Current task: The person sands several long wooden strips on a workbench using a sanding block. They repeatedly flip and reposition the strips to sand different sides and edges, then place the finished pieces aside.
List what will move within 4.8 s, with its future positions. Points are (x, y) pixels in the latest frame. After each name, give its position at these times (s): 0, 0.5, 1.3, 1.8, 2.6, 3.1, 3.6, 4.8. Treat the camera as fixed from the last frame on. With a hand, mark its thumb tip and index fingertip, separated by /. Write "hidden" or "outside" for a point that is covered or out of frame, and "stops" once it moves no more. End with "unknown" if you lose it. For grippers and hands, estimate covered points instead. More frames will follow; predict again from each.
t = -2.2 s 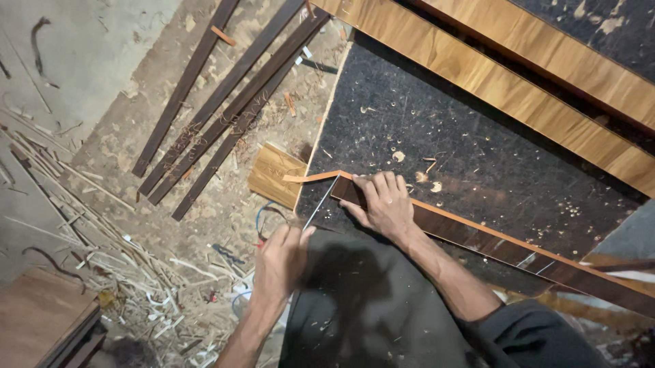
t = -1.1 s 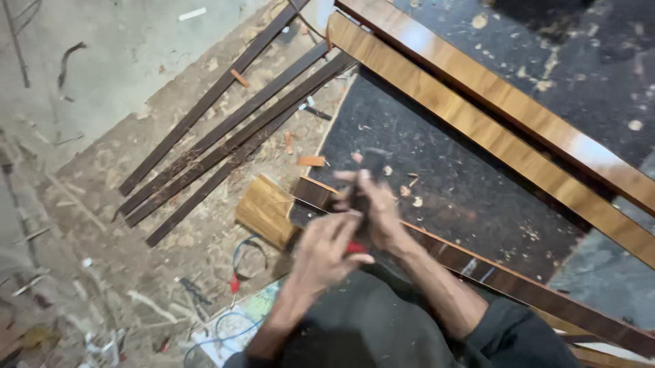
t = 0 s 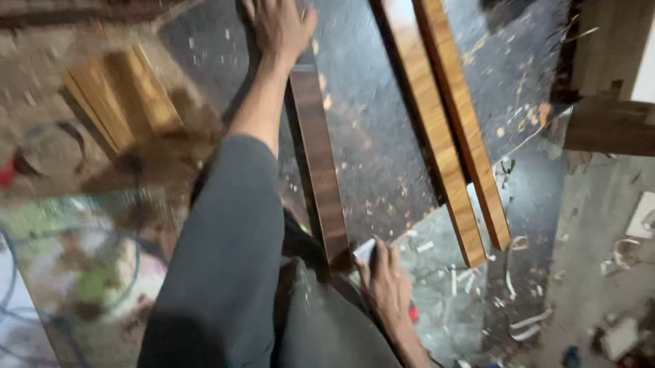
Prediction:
long dark brown wooden strip: (304, 88) (307, 90) (311, 137) (312, 159) (316, 178) (320, 183) (333, 191) (287, 82)
flat metal scraper blade with red end: (387, 278) (369, 235) (371, 198) (378, 218) (349, 103) (346, 101) (338, 268) (411, 311)
right hand: (359, 266)/(377, 245) (327, 201)/(344, 180) (337, 191)/(356, 170) (336, 192)/(355, 170) (300, 81)/(322, 55) (306, 101)/(316, 53) (326, 243)/(358, 218) (372, 310)/(372, 312)

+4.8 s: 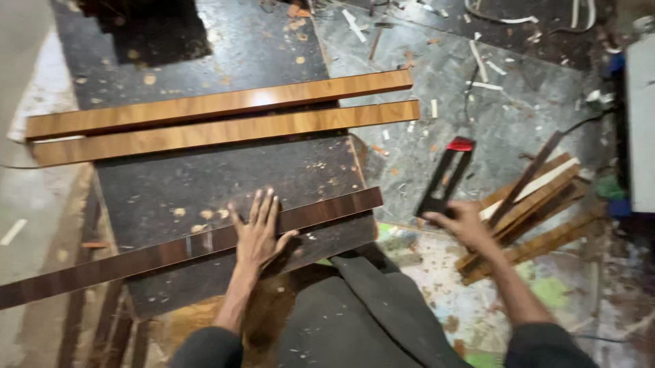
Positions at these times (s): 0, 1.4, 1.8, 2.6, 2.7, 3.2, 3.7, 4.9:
long dark brown wooden strip: (194, 245) (201, 248) (204, 248) (237, 231) (237, 226) (226, 224) (265, 215) (288, 230)
flat metal scraper blade with red end: (446, 179) (410, 241) (407, 238) (401, 160) (397, 161) (286, 183) (382, 186) (302, 196)
left hand: (302, 234)/(278, 197) (368, 194)/(370, 187) (370, 205)/(374, 195) (225, 212)/(192, 246) (194, 217)/(153, 257) (189, 213)/(151, 240) (177, 195)/(135, 232) (184, 222)/(182, 218)
right hand: (430, 216)/(435, 214) (377, 227)/(398, 204) (372, 222)/(385, 202) (383, 192)/(364, 174) (380, 191)/(363, 173) (272, 214)/(260, 198) (352, 211)/(333, 190) (270, 221)/(259, 197)

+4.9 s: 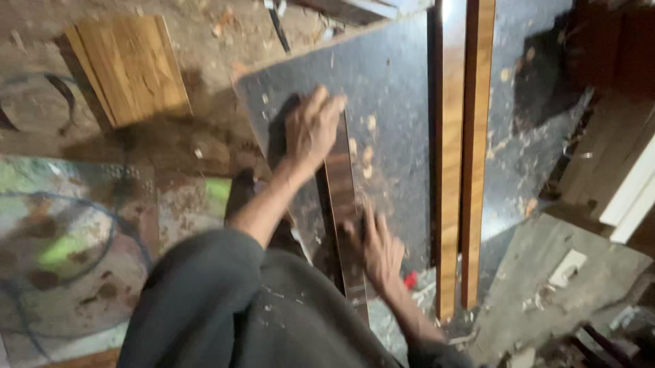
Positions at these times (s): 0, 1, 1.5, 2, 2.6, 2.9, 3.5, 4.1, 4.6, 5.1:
long dark brown wooden strip: (350, 245) (341, 231) (364, 147) (340, 174) (317, 151) (321, 160) (316, 154) (299, 134) (329, 158) (339, 148)
flat metal scraper blade with red end: (384, 251) (375, 271) (355, 321) (323, 341) (322, 326) (344, 334) (398, 310) (421, 324) (386, 325) (384, 230)
left hand: (342, 110)/(345, 106) (258, 68)/(272, 77) (412, 282)/(387, 229) (353, 257)/(394, 246) (361, 291)/(369, 290) (349, 291)/(365, 291) (380, 247)/(395, 231) (348, 285)/(357, 278) (360, 128)/(332, 101) (365, 142)/(346, 107)
right hand: (347, 211)/(368, 192) (343, 262)/(380, 232) (333, 304)/(369, 289) (320, 323)/(346, 321) (340, 293)/(350, 302) (346, 292)/(362, 293) (360, 293)/(374, 275) (405, 312)/(427, 300) (354, 295)/(372, 276) (348, 215)/(368, 196)

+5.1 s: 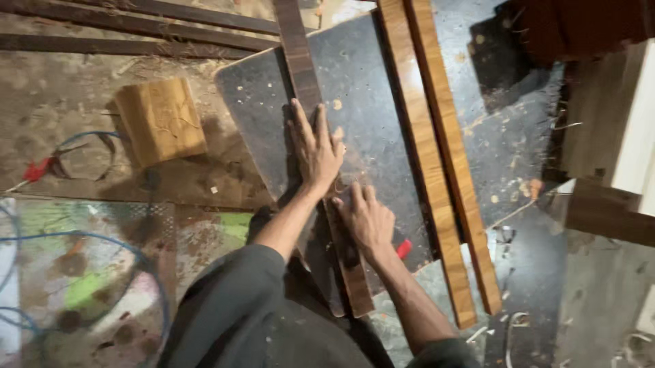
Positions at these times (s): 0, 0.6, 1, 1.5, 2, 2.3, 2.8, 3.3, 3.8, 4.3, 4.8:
long dark brown wooden strip: (319, 143) (333, 178) (339, 198) (339, 226) (345, 220) (341, 236) (341, 219) (341, 221) (302, 165) (297, 148) (281, 135)
flat metal scraper blade with red end: (376, 224) (387, 257) (379, 206) (377, 260) (367, 167) (367, 154) (368, 148) (364, 271) (333, 343) (329, 355) (316, 340)
left hand: (344, 137)/(319, 104) (342, 100)/(309, 65) (343, 124)/(315, 88) (322, 110)/(325, 103) (323, 126)/(328, 116) (320, 127)/(324, 117) (319, 125)/(322, 111) (258, 80)/(261, 86) (346, 224)/(317, 182) (330, 252)/(368, 236) (355, 298)/(363, 296)
right hand: (338, 211)/(356, 192) (357, 249)/(373, 224) (339, 186)/(358, 173) (339, 233)/(358, 214) (324, 158)/(344, 133) (325, 146)/(338, 126) (321, 143)/(333, 120) (343, 264)/(376, 235) (318, 322)/(352, 304) (325, 332)/(357, 333) (333, 299)/(349, 311)

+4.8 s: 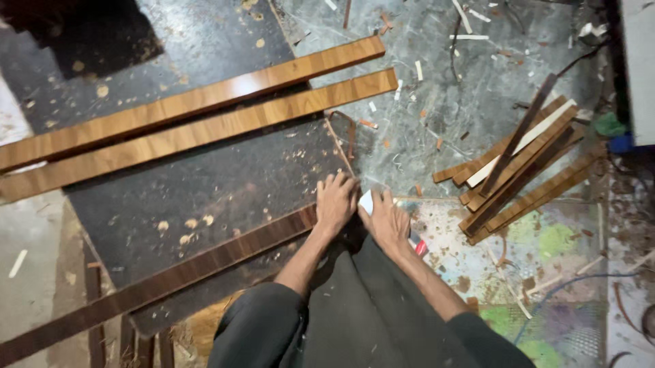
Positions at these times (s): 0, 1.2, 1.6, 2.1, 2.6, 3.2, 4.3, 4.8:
long dark brown wooden strip: (179, 278) (203, 261) (209, 262) (219, 256) (202, 261) (163, 270) (227, 239) (262, 238)
flat metal scraper blade with red end: (394, 225) (253, 184) (252, 203) (342, 167) (376, 134) (295, 197) (216, 218) (255, 204)
left hand: (357, 187)/(356, 179) (363, 199)/(318, 229) (360, 201)/(317, 231) (370, 200)/(328, 216) (270, 241)/(267, 246) (123, 252)/(76, 306) (122, 248)/(98, 260) (183, 240)/(174, 236)
right hand: (359, 206)/(373, 189) (278, 199)/(279, 185) (282, 219)/(278, 215) (361, 182)/(355, 177) (354, 152)/(335, 132) (266, 225)/(242, 206) (205, 246)/(177, 227) (240, 233)/(221, 213)

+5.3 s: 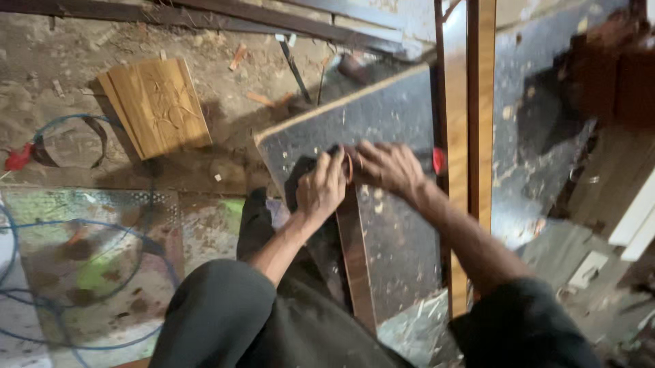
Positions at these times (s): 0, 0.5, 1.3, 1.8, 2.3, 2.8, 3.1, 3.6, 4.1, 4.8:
long dark brown wooden strip: (355, 261) (355, 255) (344, 187) (340, 197) (352, 214) (336, 175) (341, 186) (345, 194) outside outside
flat metal scraper blade with red end: (399, 162) (370, 321) (342, 356) (328, 350) (366, 360) (383, 323) (369, 316) (323, 320) outside hidden
left hand: (339, 167)/(340, 148) (254, 154)/(232, 141) (351, 276)/(394, 263) (355, 313)/(369, 314) (358, 326)/(372, 322) (348, 281)/(344, 276) (352, 170)/(348, 166) (353, 227)/(351, 209) outside (302, 308)/(301, 295)
right hand: (352, 177)/(348, 143) (346, 301)/(373, 283) (340, 336)/(365, 334) (342, 316)/(351, 323) (352, 328)/(372, 322) (347, 309)/(373, 280) (345, 307)/(364, 280) (317, 311)/(333, 293) outside outside

